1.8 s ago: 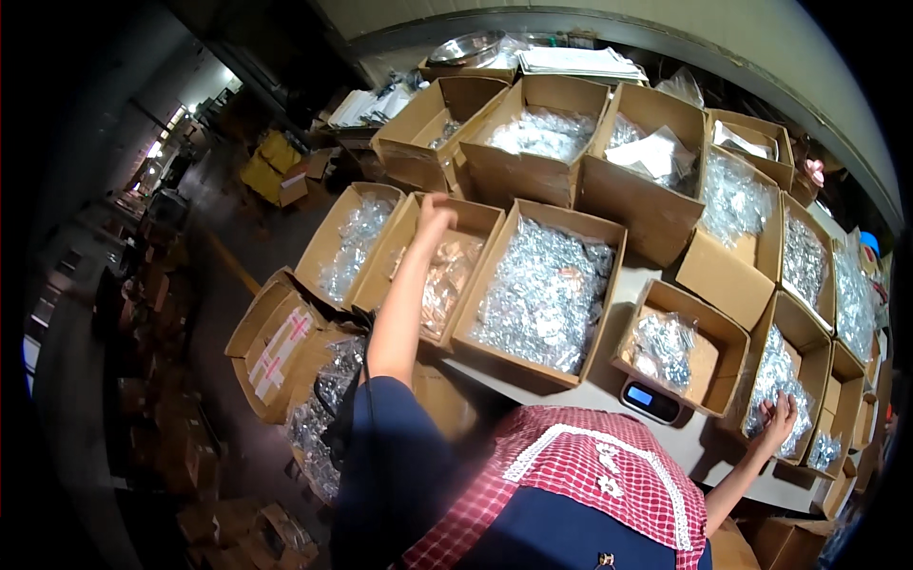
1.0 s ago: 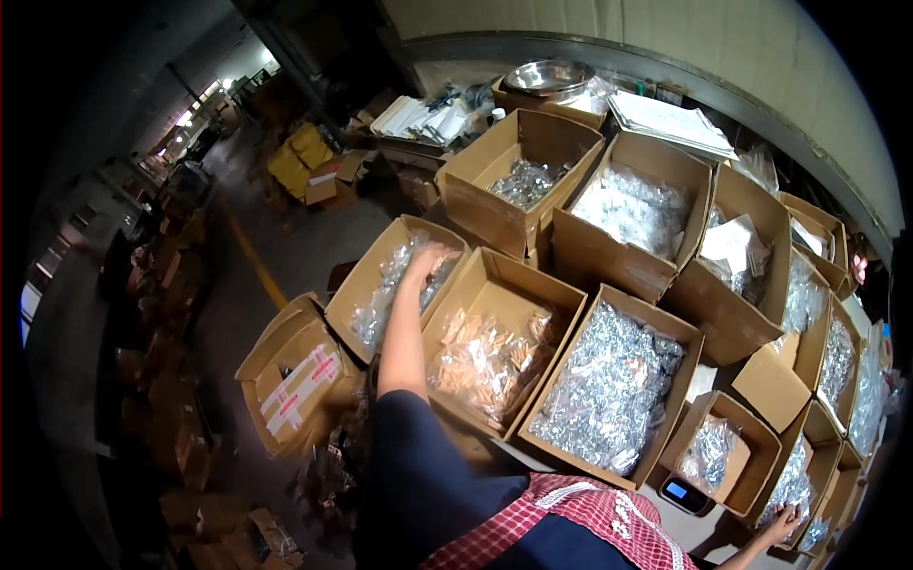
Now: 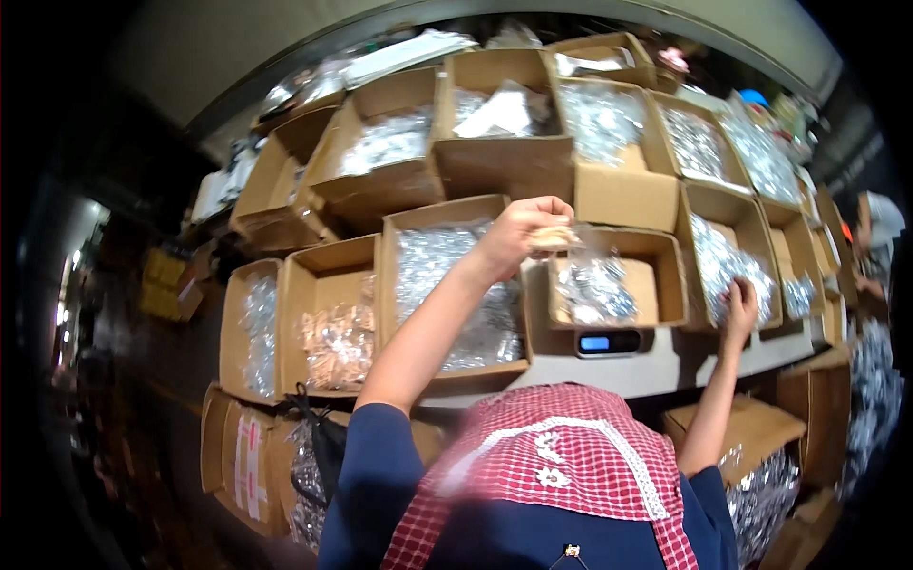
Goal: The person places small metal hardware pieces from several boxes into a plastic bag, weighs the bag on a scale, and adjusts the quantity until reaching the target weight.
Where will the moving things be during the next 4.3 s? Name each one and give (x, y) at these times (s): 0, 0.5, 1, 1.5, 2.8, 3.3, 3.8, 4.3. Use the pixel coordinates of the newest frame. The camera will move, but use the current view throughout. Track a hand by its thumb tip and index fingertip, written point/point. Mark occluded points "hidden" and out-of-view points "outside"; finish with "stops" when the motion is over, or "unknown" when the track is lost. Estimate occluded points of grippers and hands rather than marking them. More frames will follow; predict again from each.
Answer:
small bags of wooden dowels and hardware: (559, 239) (628, 288) hidden hidden hidden hidden hidden hidden
clear bag of metal brackets: hidden hidden hidden (315, 518) (610, 282) stops
large clear bag of metal hinges: hidden hidden hidden hidden (766, 514) (748, 520) (771, 505) (775, 503)
left hand: (564, 216)/(571, 223) (497, 327)/(504, 316) (293, 525)/(298, 517) (317, 520)/(310, 523) (593, 267)/(600, 260) (493, 222)/(500, 213) (433, 221)/(443, 207) (310, 281)/(320, 267)
right hand: (734, 284)/(733, 278) (743, 311)/(747, 302) (768, 350)/(765, 344) (751, 331)/(749, 326) (760, 529)/(765, 527) (746, 524)/(759, 529) (785, 521)/(781, 523) (772, 518)/(779, 517)

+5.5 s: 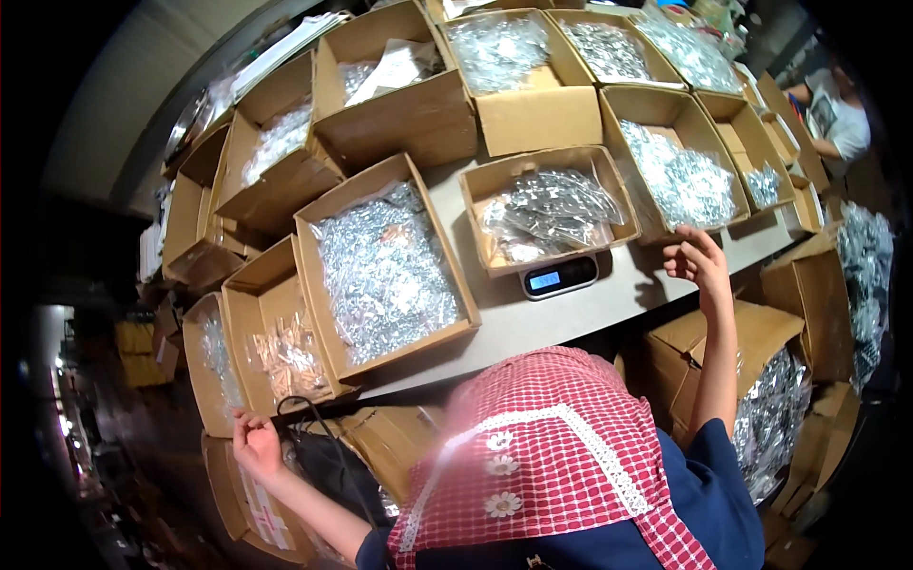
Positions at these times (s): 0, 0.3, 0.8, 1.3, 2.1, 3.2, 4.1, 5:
small cardboard tray: (548, 208) (548, 208) (548, 208) (546, 209) (800, 118) (801, 119) (676, 132) (552, 220)
large clear bag of metal hinges: (556, 208) (556, 208) (556, 208) (556, 208) (784, 119) (780, 142) (778, 134) (778, 134)
left hand: (237, 421)/(232, 406) (235, 397)/(229, 380) (235, 368)/(231, 349) (235, 385)/(232, 368) (344, 281)/(337, 276) (526, 66)/(503, 37) (434, 285)/(409, 255) (209, 218)/(208, 211)
right hand: (686, 243)/(678, 233) (687, 243)/(676, 240) (663, 254)/(649, 265) (626, 201)/(609, 209) (818, 184)/(798, 164) (802, 158)/(814, 135) (750, 142)/(732, 141) (627, 145)/(621, 133)

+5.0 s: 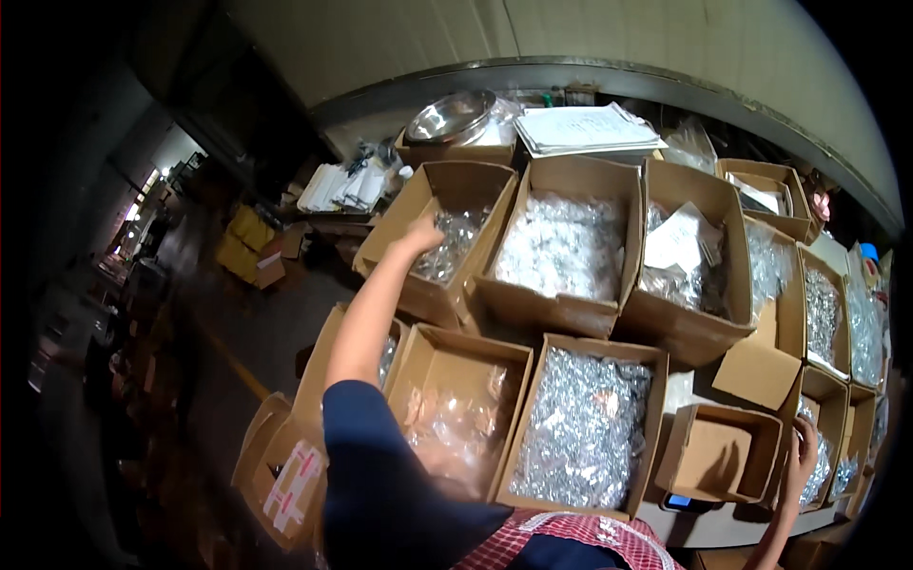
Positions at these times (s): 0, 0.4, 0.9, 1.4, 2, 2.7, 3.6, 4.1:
bunch of small clear hardware bags: hidden (468, 234) (461, 218) (560, 271) (624, 397) (678, 416) (754, 406) (782, 406)
left hand: (442, 236)/(444, 225) (473, 247)/(476, 244) (462, 186)/(456, 193) (556, 236)/(575, 253) (634, 369)/(642, 381) (704, 381)/(716, 392) (772, 366)/(773, 378) (794, 353)/(805, 380)
right hand: (796, 437)/(798, 423) (697, 296)/(692, 288) (576, 244)/(580, 245) (623, 199)/(613, 210) (697, 297)/(703, 294) (784, 307)/(782, 303) (799, 385)/(796, 378) (806, 339)/(807, 336)

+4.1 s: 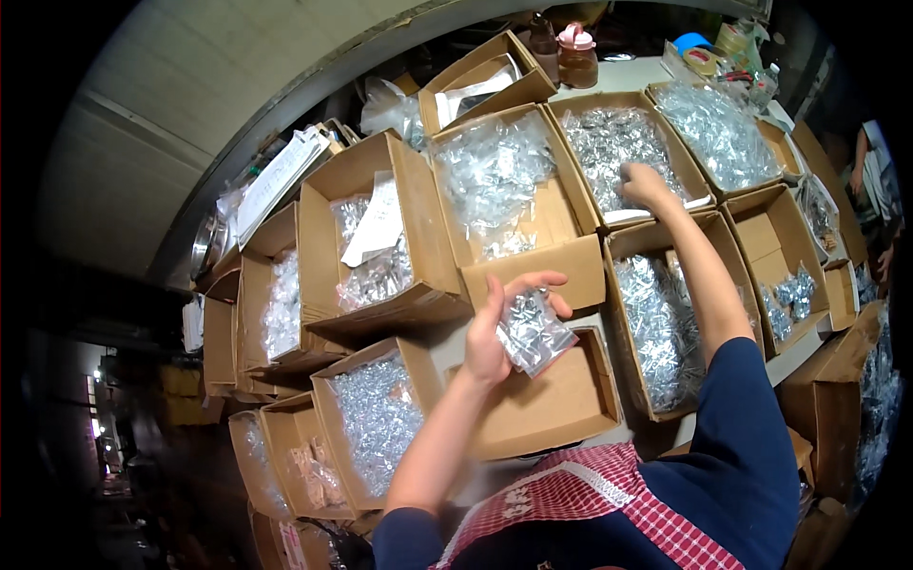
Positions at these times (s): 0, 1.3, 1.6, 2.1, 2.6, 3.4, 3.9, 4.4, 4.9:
bunch of small clear hardware bags: (534, 331) (551, 396) (538, 412) (551, 396) (540, 391) stops
small bag of bluish metal fittings: hidden hidden hidden (749, 273) (524, 369) stops
small bags of wooden dowels and screws: hidden hidden hidden hidden hidden hidden (337, 369) (347, 391) (257, 430)
left hand: (488, 273)/(556, 278) (552, 376)/(563, 362) (539, 393)/(547, 382) (522, 378)/(537, 371) (493, 411)/(499, 392) (401, 378)/(394, 360) (326, 392)/(322, 374) (338, 395)/(335, 392) (240, 425)/(244, 424)
right hand: (622, 185)/(624, 180) (696, 236)/(679, 232) (766, 245)/(762, 227) (761, 273)/(756, 269) (686, 321)/(692, 304) (659, 331)/(654, 325) (716, 319)/(720, 300) (728, 309)/(730, 290) (740, 302)/(742, 287)

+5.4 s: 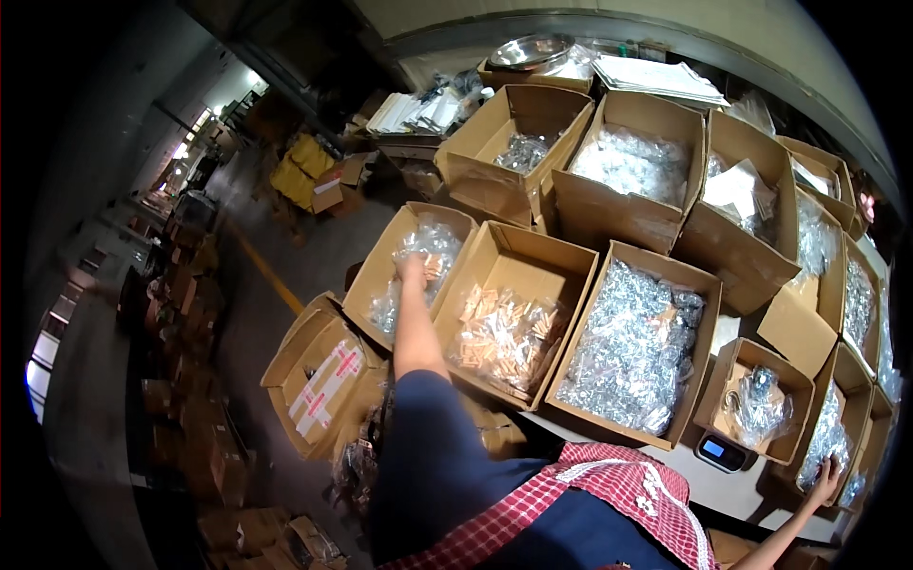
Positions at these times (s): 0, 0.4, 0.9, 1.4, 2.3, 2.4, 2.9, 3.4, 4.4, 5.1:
small bags of wooden dowels and screws: (425, 262) (426, 224) (408, 210) (631, 261) (769, 414) (769, 414) (769, 414) (769, 414) (769, 414) hidden
clear bag of metal brackets: hidden hidden hidden hidden hidden hidden hidden (392, 434) (717, 404) (748, 410)
black strap: hidden hidden hidden hidden hidden hidden hidden hidden (651, 427) (652, 391)
left hand: (423, 251)/(424, 251) (405, 214)/(405, 221) (380, 201)/(389, 209) (643, 234)/(652, 242) (351, 290)/(340, 287) (338, 379)/(330, 387) (408, 467)/(396, 448) (372, 442)/(368, 436) (738, 383)/(735, 389) (688, 384)/(692, 376)
right hand: (829, 461)/(833, 453) (829, 466)/(834, 458) (826, 460)/(830, 453) (825, 462)/(828, 457) (822, 470)/(825, 462) (822, 470)/(824, 462) (823, 471)/(827, 461) (819, 476)/(823, 466) (777, 551)/(791, 542) (780, 434)/(780, 413)

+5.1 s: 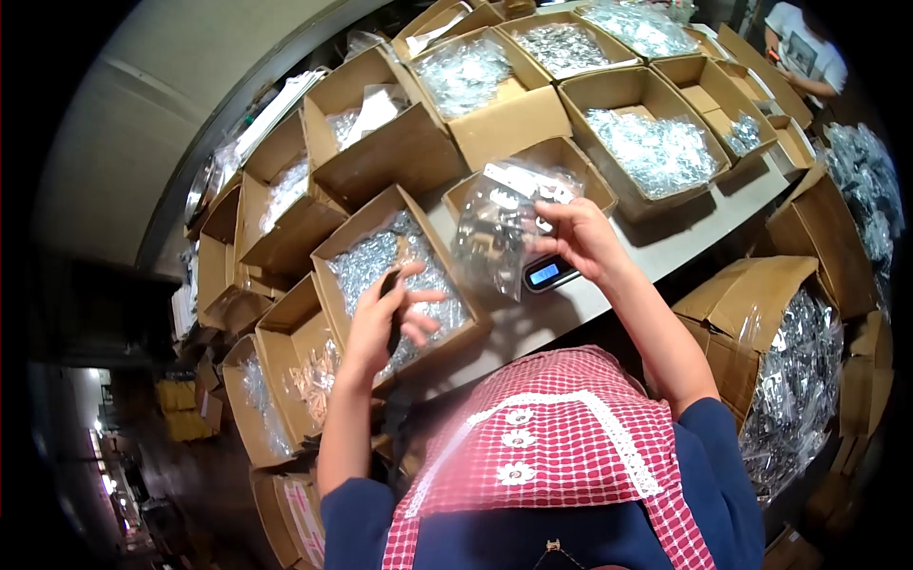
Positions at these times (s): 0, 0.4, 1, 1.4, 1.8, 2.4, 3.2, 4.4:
small cardboard tray: (535, 192) (535, 192) (535, 192) (535, 192) (535, 192) (535, 192) (535, 192) (608, 147)
clear bag of metal brackets: (506, 225) (550, 203) (550, 203) (550, 203) (550, 203) hidden hidden hidden
large clear bag of metal hinges: hidden hidden (787, 344) (795, 336) (824, 291) (520, 184) (520, 184) (626, 122)
left hand: (403, 279)/(418, 268) (268, 404)/(274, 399) (345, 219)/(336, 185) (412, 238)/(412, 205) (418, 284)/(404, 247) (432, 295)/(417, 264) (433, 249)/(422, 221) (430, 122)/(412, 110)
right hand: (544, 202)/(530, 192) (756, 262)/(752, 252) (783, 330)/(797, 352) (795, 323)/(800, 328) (837, 301)/(844, 303) (636, 178)/(635, 160) (672, 240)/(672, 234) (702, 166)/(664, 162)

